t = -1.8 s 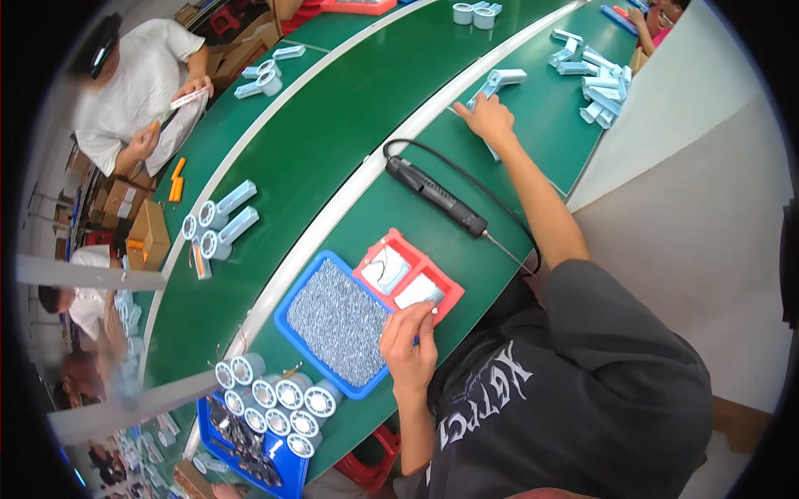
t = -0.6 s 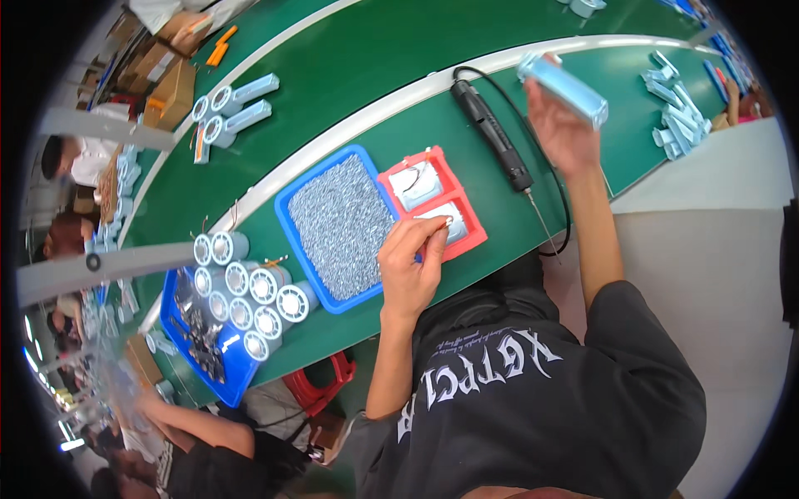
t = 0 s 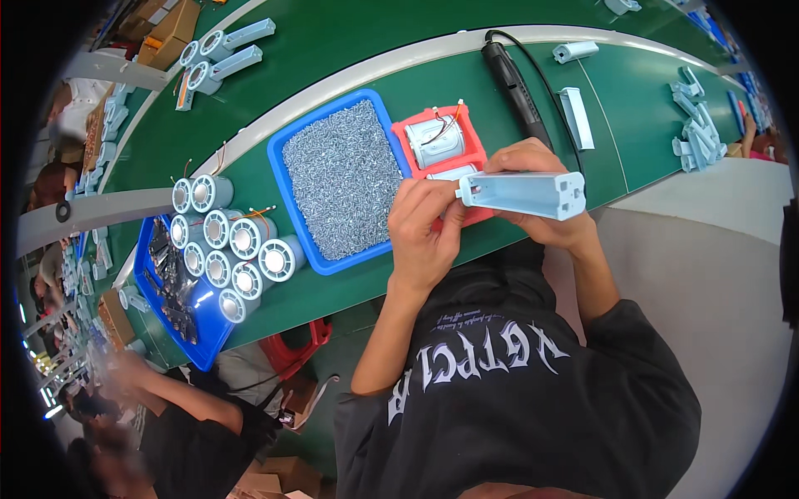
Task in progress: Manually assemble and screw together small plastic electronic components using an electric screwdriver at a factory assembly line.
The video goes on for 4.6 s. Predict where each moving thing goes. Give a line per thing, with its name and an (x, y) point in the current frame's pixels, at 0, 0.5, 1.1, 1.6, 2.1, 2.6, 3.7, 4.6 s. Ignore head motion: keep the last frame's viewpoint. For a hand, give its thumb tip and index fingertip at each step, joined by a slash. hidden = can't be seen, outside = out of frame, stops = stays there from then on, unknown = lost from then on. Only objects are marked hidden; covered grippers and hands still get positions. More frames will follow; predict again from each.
light blue plastic handle shell: (522, 195) (474, 196) (457, 194) (480, 186) (478, 195) stops
light blue plastic handle shell: (576, 51) (576, 51) (576, 51) (576, 51) (553, 60) (513, 59) (498, 122) (442, 129)
left hand: (463, 204)/(466, 189) (457, 211)/(442, 183) (460, 212)/(444, 180) (447, 218)/(439, 178) (454, 141)/(457, 123) (434, 149)/(450, 138) (442, 151)/(447, 141) (437, 165)/(418, 131)
right hand: (490, 214)/(492, 170) (481, 204)/(465, 175) (490, 194)/(457, 175) (502, 162)/(484, 142) (551, 46)/(553, 32) (502, 86)/(502, 27) (485, 157)/(492, 86) (459, 146)/(447, 121)

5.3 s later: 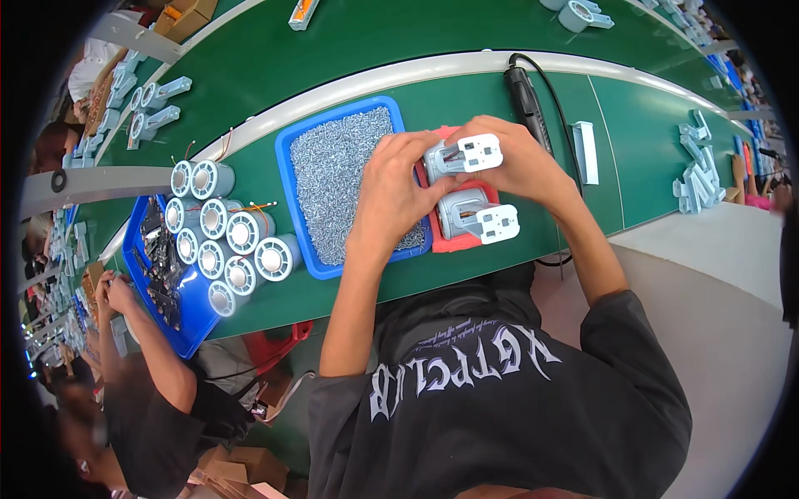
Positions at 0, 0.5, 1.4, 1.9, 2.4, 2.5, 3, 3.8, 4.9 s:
black electric screwdriver: (528, 110) (538, 120) (757, 283) (700, 259) (706, 235) (707, 235) (686, 264) (656, 262) (701, 232)
left hand: (446, 182)/(435, 141) outside (370, 221)/(376, 212) (408, 222)/(412, 207) (465, 235)/(471, 224) (467, 238)/(473, 226) (403, 231)/(409, 220) (447, 226)/(447, 221) (467, 229)/(465, 227)
right hand: (467, 169)/(452, 143) (524, 124)/(538, 89) unknown

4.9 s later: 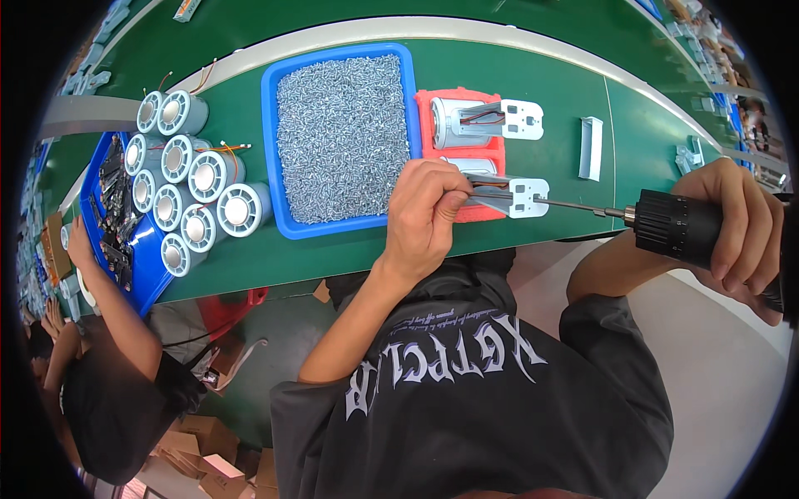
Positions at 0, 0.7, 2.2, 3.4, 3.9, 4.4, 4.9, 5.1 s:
black electric screwdriver: (705, 237) (692, 249) (709, 223) (708, 217) (695, 226) (667, 233) (657, 235) (654, 231)
left hand: (468, 198)/(467, 195) (440, 189)/(440, 179) (461, 194)/(470, 182) (459, 197)/(462, 178) (426, 182)/(431, 161) (381, 186)/(381, 182) (443, 176)/(453, 166) (455, 180)/(465, 169)

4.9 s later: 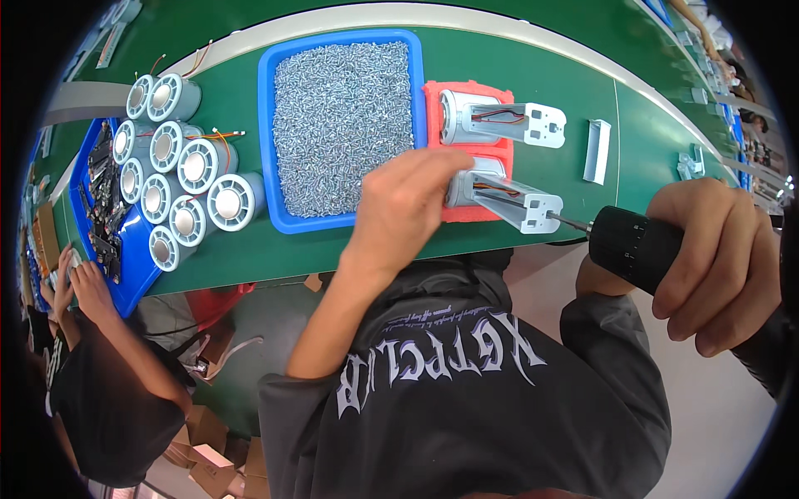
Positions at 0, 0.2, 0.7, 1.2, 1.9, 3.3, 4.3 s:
black electric screwdriver: (674, 266) (672, 262) (683, 254) (684, 260) (773, 252) (714, 182) (698, 161)
left hand: (450, 173)/(461, 163) (461, 177)/(473, 167) (465, 181)/(476, 170) (468, 183)/(477, 173) (456, 163)/(470, 148) (390, 160)/(398, 145) (450, 119)/(466, 109)
right hand: (709, 371)/(711, 356) (709, 354)/(710, 342) (740, 352)/(740, 349) (766, 333)/(759, 366) unknown

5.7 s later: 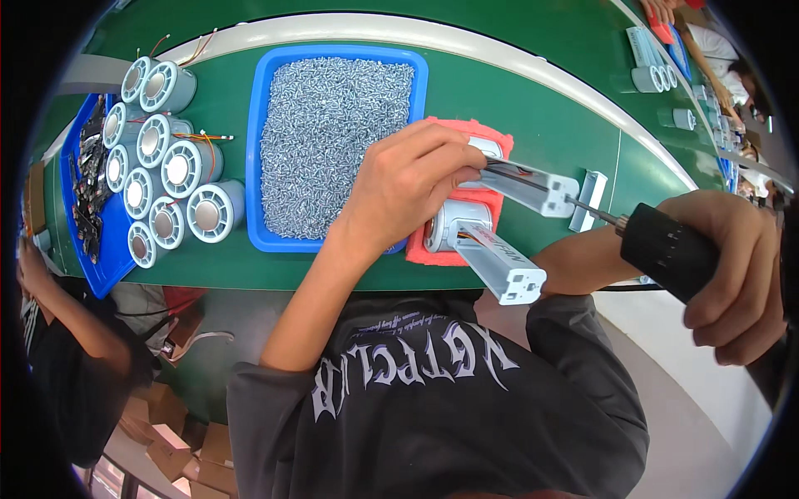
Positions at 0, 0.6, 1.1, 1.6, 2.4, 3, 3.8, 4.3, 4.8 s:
black electric screwdriver: (694, 267) (722, 255) (695, 259) (688, 252) (716, 252) (706, 253) (682, 257) (749, 295) (687, 304)
left hand: (455, 165)/(472, 160) (465, 188)/(480, 177) (388, 194)/(398, 177) (370, 190)/(374, 186) (463, 167)/(479, 158) (464, 183)/(479, 147) (459, 185)/(483, 150) (450, 182)/(469, 146) (402, 208)/(429, 160)

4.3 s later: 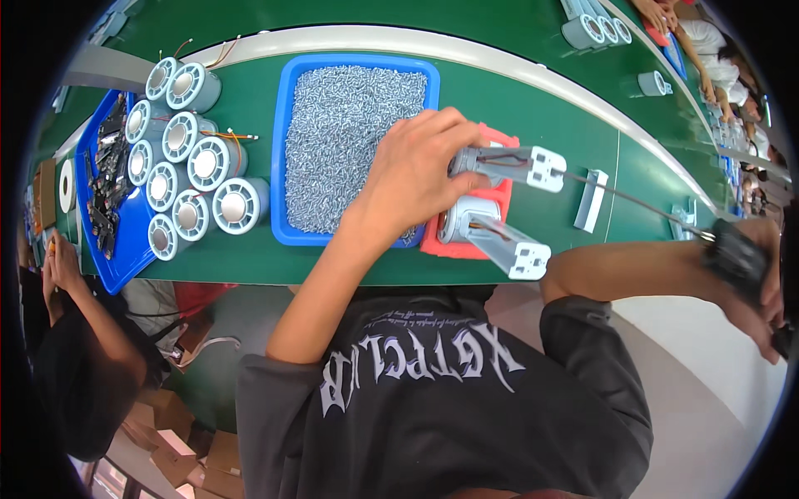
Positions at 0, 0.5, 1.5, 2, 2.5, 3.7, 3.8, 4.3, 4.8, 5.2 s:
light blue plastic handle shell: (509, 247) (509, 247) (509, 247) (509, 247) (509, 247) (443, 143) (452, 24) outside outside outside
light blue plastic handle shell: (522, 165) (522, 165) (522, 165) (522, 165) (522, 165) (506, 110) (596, 29) outside (780, 192) hidden
light blue cylindrical fan head with wires: (468, 220) (468, 220) (468, 220) (468, 220) (468, 220) (488, 207) (475, 134) outside outside outside
light blue cylindrical fan head with wires: (472, 162) (472, 162) (472, 162) (472, 162) (472, 162) (534, 162) (611, 115) outside hidden hidden
black electric screwdriver: (747, 267) (688, 283) (679, 294) (677, 294) (668, 273) (513, 187) (513, 189) (726, 337) (715, 465) outside
left hand: (461, 180)/(478, 147) (418, 204)/(443, 159) (402, 198)/(427, 146) (390, 202)/(403, 146) (394, 161)/(403, 107) (443, 178)/(442, 130) (405, 72)/(408, 29) outside (161, 163)/(177, 114) (235, 209)/(195, 163)

